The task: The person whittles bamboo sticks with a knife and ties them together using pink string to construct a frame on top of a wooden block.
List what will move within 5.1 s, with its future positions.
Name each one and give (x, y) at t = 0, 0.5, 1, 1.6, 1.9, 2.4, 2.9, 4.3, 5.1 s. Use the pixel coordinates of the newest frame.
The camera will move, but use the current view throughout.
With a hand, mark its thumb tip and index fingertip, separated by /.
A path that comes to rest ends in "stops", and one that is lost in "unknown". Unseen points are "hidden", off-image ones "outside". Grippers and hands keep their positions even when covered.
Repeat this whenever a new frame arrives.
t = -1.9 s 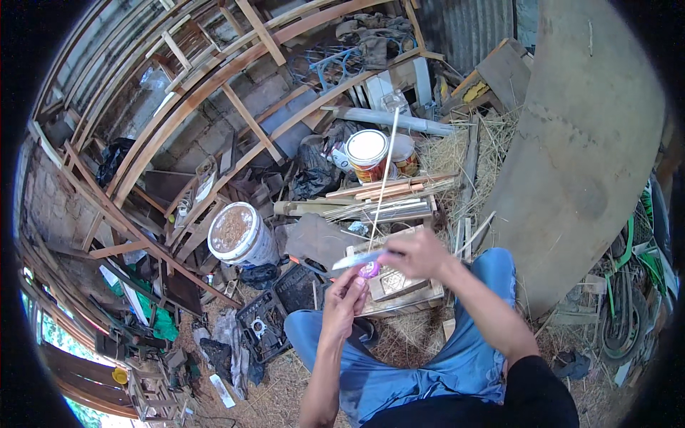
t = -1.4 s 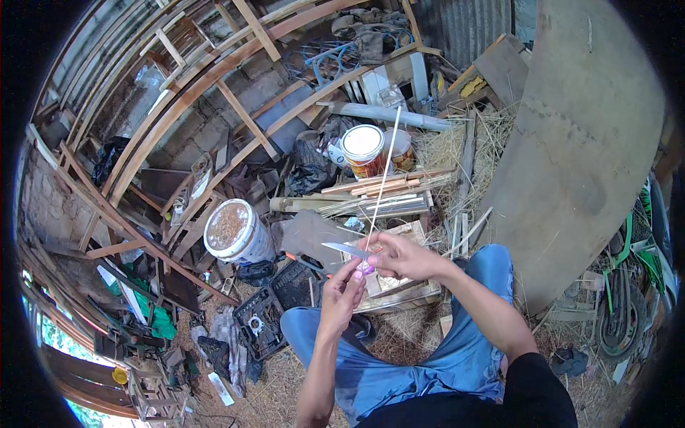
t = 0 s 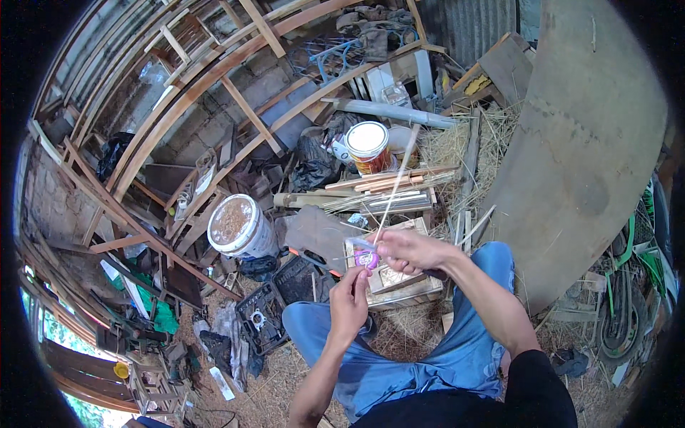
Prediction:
knife with dark handle: (383, 253) (417, 202) (473, 158) (379, 247) (385, 235) (423, 226) (382, 234) (368, 244) (384, 217)
thin bamboo stick: (393, 195) (390, 220) (355, 218) (386, 173) (404, 190) (382, 226) (363, 194) (365, 212) (347, 226)
left hand: (364, 271)/(365, 269) (351, 282)/(353, 275) (325, 288)/(329, 287) (366, 252)/(377, 254) (368, 264)/(372, 262) (351, 290)/(358, 290) (348, 260)/(358, 262) (349, 273)/(357, 279) (340, 283)/(349, 289)
right hand: (377, 248)/(369, 252) (411, 190)/(403, 197) (467, 158)/(454, 160) (375, 235)/(358, 228) (387, 230)/(375, 236) (404, 211)/(398, 214) (377, 225)/(365, 222) (371, 246)/(373, 241) (387, 217)/(381, 217)

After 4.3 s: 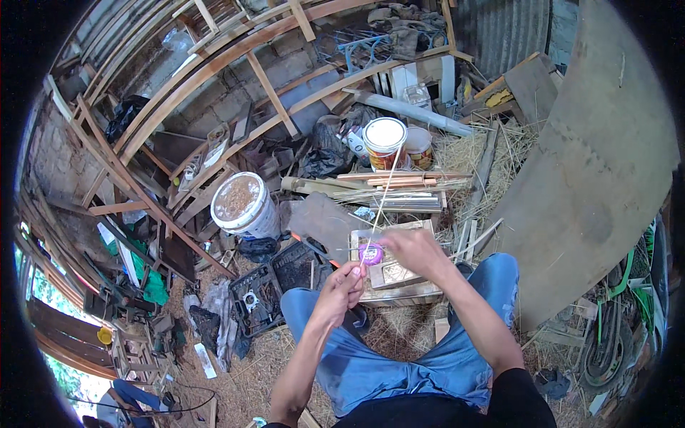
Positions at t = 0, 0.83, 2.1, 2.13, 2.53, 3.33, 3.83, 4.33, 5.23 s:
knife with dark handle: (380, 238) (398, 213) (383, 265) (385, 264) (391, 236) (405, 238) (394, 260) (398, 247) (380, 260)
thin bamboo stick: (381, 205) (361, 217) (378, 209) (381, 209) (393, 222) (400, 225) (403, 205) (395, 213) (389, 199)
left hand: (358, 264)/(364, 272) (347, 273)/(355, 281) (364, 273)/(373, 278) (364, 273)/(373, 278) (368, 278)/(371, 282) (360, 287)/(364, 284) (372, 271)/(384, 272) (371, 281)/(377, 286) (365, 268)/(371, 266)
right hand: (383, 240)/(385, 236) (402, 213)/(395, 213) (373, 256)/(363, 250) (374, 255)/(364, 253) (390, 232)/(384, 241) (393, 222)/(386, 236) (378, 252)/(370, 254) (391, 237)/(387, 248) (378, 253)/(377, 256)

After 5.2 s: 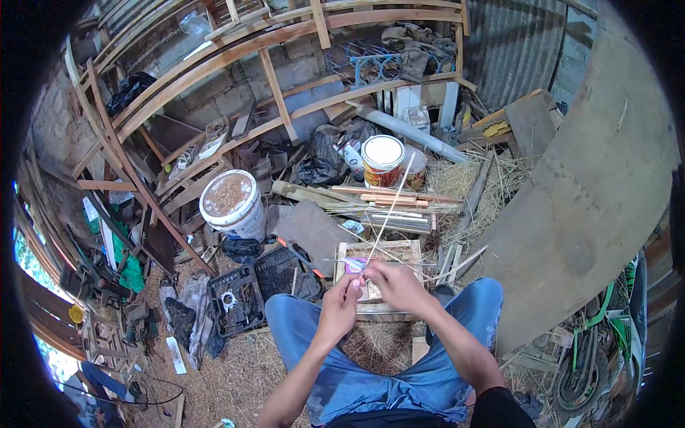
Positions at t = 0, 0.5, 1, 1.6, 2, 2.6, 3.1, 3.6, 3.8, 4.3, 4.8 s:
knife with dark handle: (372, 274) (382, 259) (389, 250) (388, 272) (384, 279) (393, 269) (415, 253) (394, 270) (385, 274) stops
thin bamboo stick: (387, 216) (382, 228) (388, 227) (396, 230) (399, 238) (392, 266) (387, 276) (370, 255) (368, 274) (364, 286) (362, 289)
left hand: (357, 281)/(362, 279) (356, 291)/(361, 293) (358, 291)/(360, 288) (362, 294)/(366, 298) (364, 283)/(369, 294) (360, 306)/(363, 315) (353, 314)/(356, 323) (344, 303)/(347, 314) (352, 304)/(356, 315) (355, 297)/(355, 295) (355, 300)/(355, 297)
right hand: (371, 268)/(369, 270) (384, 257)/(382, 254) (387, 256)/(387, 249) (380, 259)/(368, 262) (371, 275)/(365, 284) (386, 263)/(384, 274) (408, 240)/(408, 249) (393, 243)/(376, 240) (376, 261)/(363, 261) (377, 261)/(373, 273) (376, 263)/(373, 273)

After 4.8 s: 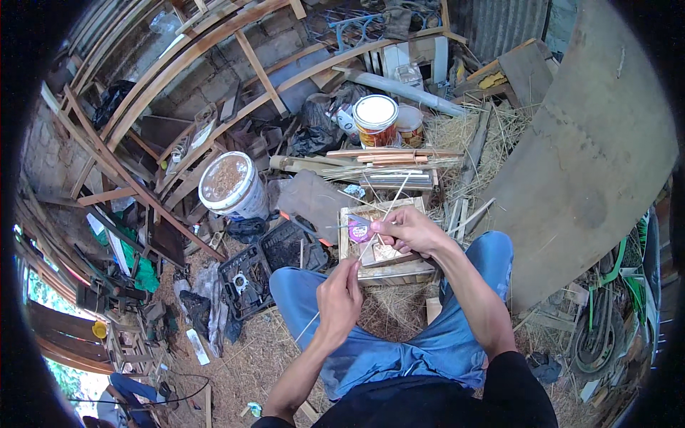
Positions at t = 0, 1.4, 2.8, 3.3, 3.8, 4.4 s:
knife with dark handle: (383, 230) (379, 244) (377, 243) (420, 197) (393, 202) (413, 191)
thin bamboo stick: (362, 253) (379, 210) (379, 216) (371, 208) (362, 201) (376, 224)
left hand: (355, 265)/(356, 261) (356, 251)/(363, 260) (354, 258)/(362, 269) (345, 279)/(349, 288) (347, 249)/(356, 257) (349, 260)/(356, 269)
right hand: (373, 223)/(373, 235) (365, 229)/(353, 237) (364, 236)/(372, 248) (409, 185)/(407, 196) (386, 204)/(380, 198) (402, 191)/(399, 189)

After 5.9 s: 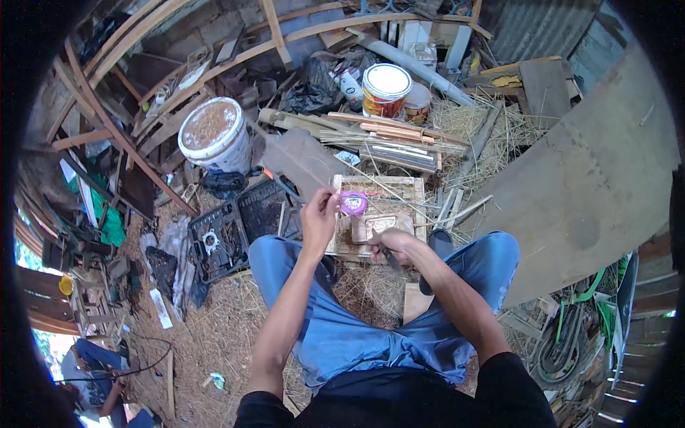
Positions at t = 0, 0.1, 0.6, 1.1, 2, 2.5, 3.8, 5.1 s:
knife with dark handle: (383, 248) (381, 237) (374, 236) (361, 234) (364, 238) (360, 233) (361, 236) (365, 239)
thin bamboo stick: (321, 189) (315, 192) (314, 201) (316, 196) (308, 193) (301, 195) (298, 195) (292, 195)
left hand: (333, 191)/(334, 191) (340, 194)/(339, 192) (344, 201)/(343, 199) (342, 209)/(341, 209) (340, 206)/(338, 207) (336, 208)/(335, 209) (332, 206)/(331, 207) (330, 206)/(328, 206)
right hand: (371, 230)/(369, 237) (372, 231)/(372, 238) (368, 239)/(373, 239) (360, 241)/(366, 229) (371, 250)/(371, 247) (364, 243)/(367, 241) (362, 245)/(365, 247) (368, 253)/(370, 251)

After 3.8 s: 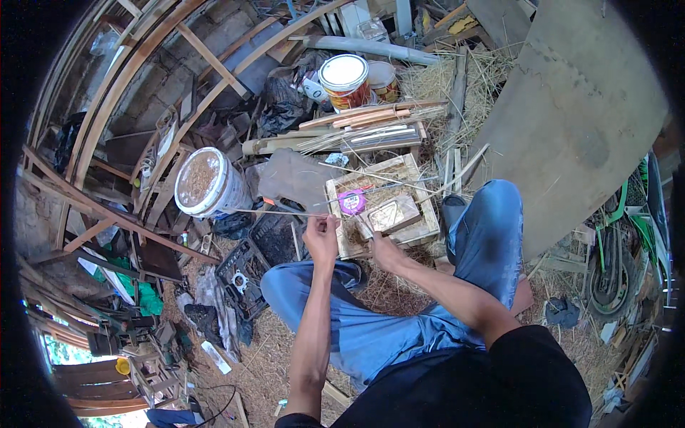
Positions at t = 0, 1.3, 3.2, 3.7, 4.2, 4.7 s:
knife with dark handle: (371, 230) (376, 231) (372, 231) (370, 196) (417, 140) (440, 115)
thin bamboo stick: (294, 214) (289, 217) (298, 209) (283, 194) (312, 192) (359, 195)
left hand: (330, 213)/(329, 214) (328, 213)/(327, 214) (331, 212)/(331, 212) (322, 202)/(323, 203) (275, 203)/(277, 203) (320, 212)/(318, 211)
right hand: (375, 239)/(379, 239) (384, 244)/(385, 241) (386, 243)/(386, 240) (369, 210)/(375, 214) (415, 148)/(419, 144) (436, 121)/(437, 111)

